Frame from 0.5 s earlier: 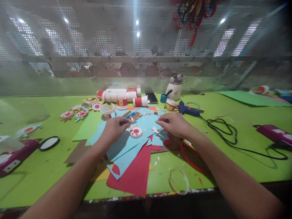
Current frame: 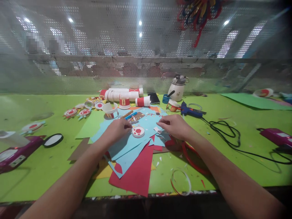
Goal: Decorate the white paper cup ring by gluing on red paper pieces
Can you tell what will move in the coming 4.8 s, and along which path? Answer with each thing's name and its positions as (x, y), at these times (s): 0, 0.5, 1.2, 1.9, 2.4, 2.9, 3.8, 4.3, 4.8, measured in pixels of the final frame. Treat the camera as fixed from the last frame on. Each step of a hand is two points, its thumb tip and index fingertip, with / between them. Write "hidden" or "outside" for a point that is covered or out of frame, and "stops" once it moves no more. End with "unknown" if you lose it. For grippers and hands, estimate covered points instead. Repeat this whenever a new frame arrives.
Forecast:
white paper cup ring with red pattern: (138, 131) (138, 131) (138, 131) (141, 132) (140, 131) (140, 132) (141, 131) (142, 135) (143, 135)
left hand: (129, 129)/(131, 131) (129, 131)/(130, 137) (129, 129)/(130, 134) (138, 129)/(138, 133) (141, 126)/(140, 130) (145, 128)/(141, 133) (142, 138)/(141, 126) (145, 139)/(143, 134) (145, 140)/(143, 135)
right hand: (158, 123)/(158, 128) (158, 124)/(158, 128) (158, 124)/(158, 128) (156, 126)/(156, 129) (151, 125)/(151, 129) (143, 129)/(143, 130) (149, 127)/(152, 128) (144, 133)/(145, 134) (148, 126)/(151, 127)

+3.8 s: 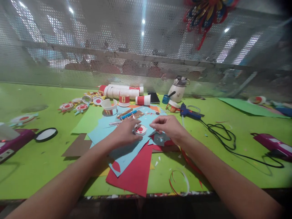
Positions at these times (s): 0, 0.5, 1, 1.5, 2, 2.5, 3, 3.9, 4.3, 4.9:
left hand: (141, 137)/(141, 125) (145, 138)/(142, 133) (145, 139)/(143, 134) (144, 138)/(141, 130) (139, 137)/(136, 130) (139, 137)/(137, 131) (139, 137)/(138, 131) (142, 137)/(141, 132) stops
right hand: (150, 125)/(152, 128) (143, 132)/(145, 133) (149, 125)/(152, 127) (168, 132)/(163, 118) (150, 129)/(150, 131) (149, 128)/(149, 130) (150, 125)/(150, 130) (142, 130)/(139, 133) (143, 130)/(141, 133) (153, 119)/(149, 119)

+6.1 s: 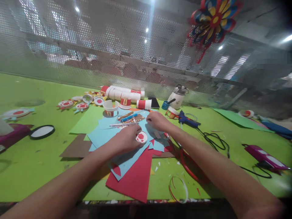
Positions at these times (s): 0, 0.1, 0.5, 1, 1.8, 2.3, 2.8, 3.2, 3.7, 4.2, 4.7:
white paper cup ring with red pattern: (141, 137) (142, 137) (142, 137) (141, 138) (141, 137) (142, 136) (142, 136) (145, 133) (149, 133) (147, 133) (144, 131)
left hand: (142, 142)/(140, 137) (142, 142)/(140, 136) (143, 142)/(140, 137) (143, 142)/(140, 136) (142, 142)/(140, 137) (142, 141)/(140, 137) (144, 141)/(142, 136) (147, 139)/(144, 131) (151, 140)/(150, 127) (151, 140)/(148, 131) (150, 136)/(145, 127)
right hand: (147, 121)/(147, 123) (148, 121)/(148, 124) (151, 126)/(149, 128) (147, 129)/(146, 128) (146, 137)/(144, 141) (147, 133)/(145, 137) (150, 133)/(146, 134) (153, 129)/(152, 131) (153, 130)/(152, 131) (162, 118)/(166, 126) (196, 124)/(193, 125)

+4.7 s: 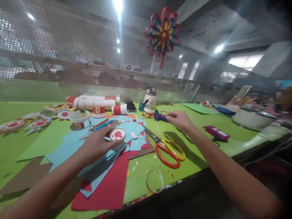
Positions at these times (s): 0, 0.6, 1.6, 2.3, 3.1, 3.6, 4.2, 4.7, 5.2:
white paper cup ring with red pattern: (118, 135) (118, 134) (121, 138) (122, 142) stops
blue hot glue gun: (160, 117) (158, 115) (153, 118) (148, 131) stops
left hand: (123, 139)/(120, 131) (123, 137)/(119, 130) (124, 143)/(122, 134) (124, 147)/(122, 137) (125, 146)/(121, 141) (124, 149)/(121, 141) stops
right hand: (165, 118)/(164, 119) (158, 118)/(159, 114) (156, 120)/(155, 129) (150, 136)/(150, 145) (147, 137)/(148, 145) (146, 137)/(151, 147) (146, 137)/(153, 147) (147, 137)/(154, 147) (146, 138)/(152, 147)

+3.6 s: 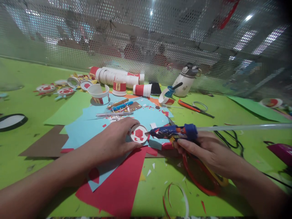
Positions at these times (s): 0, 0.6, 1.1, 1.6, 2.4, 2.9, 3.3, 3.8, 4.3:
blue hot glue gun: (176, 133) (175, 133) (175, 133) (176, 133) (231, 114) (185, 118) (181, 123) stops
left hand: (140, 142)/(139, 131) (141, 143)/(139, 132) (141, 144)/(138, 132) (141, 143)/(138, 132) (141, 142)/(138, 131) (143, 142)/(138, 129) (145, 145)/(141, 129) (147, 148)/(141, 137) (144, 148)/(142, 140)
right hand: (176, 140)/(177, 153) (175, 141)/(180, 155) (175, 140)/(182, 154) (175, 142)/(178, 153) (213, 122)/(210, 125) (189, 123)/(182, 117) (191, 126)/(182, 120) (154, 141)/(153, 142) (147, 142)/(150, 148)

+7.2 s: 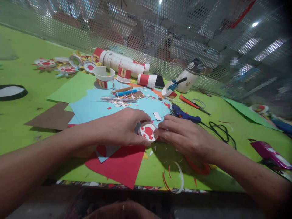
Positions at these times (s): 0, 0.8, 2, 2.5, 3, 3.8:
white paper cup ring with red pattern: (149, 132) (149, 131) (150, 129) (149, 127) (145, 123) (143, 124)
left hand: (149, 142)/(150, 125) (150, 140)/(149, 125) (149, 137)/(150, 123) (149, 135)/(147, 123) (147, 130)/(141, 120) (144, 131)/(145, 119)
right hand: (164, 135)/(160, 139) (165, 135)/(163, 137) (160, 132)/(162, 137) (161, 130)/(164, 135) (180, 121)/(181, 127) (163, 126)/(163, 131)

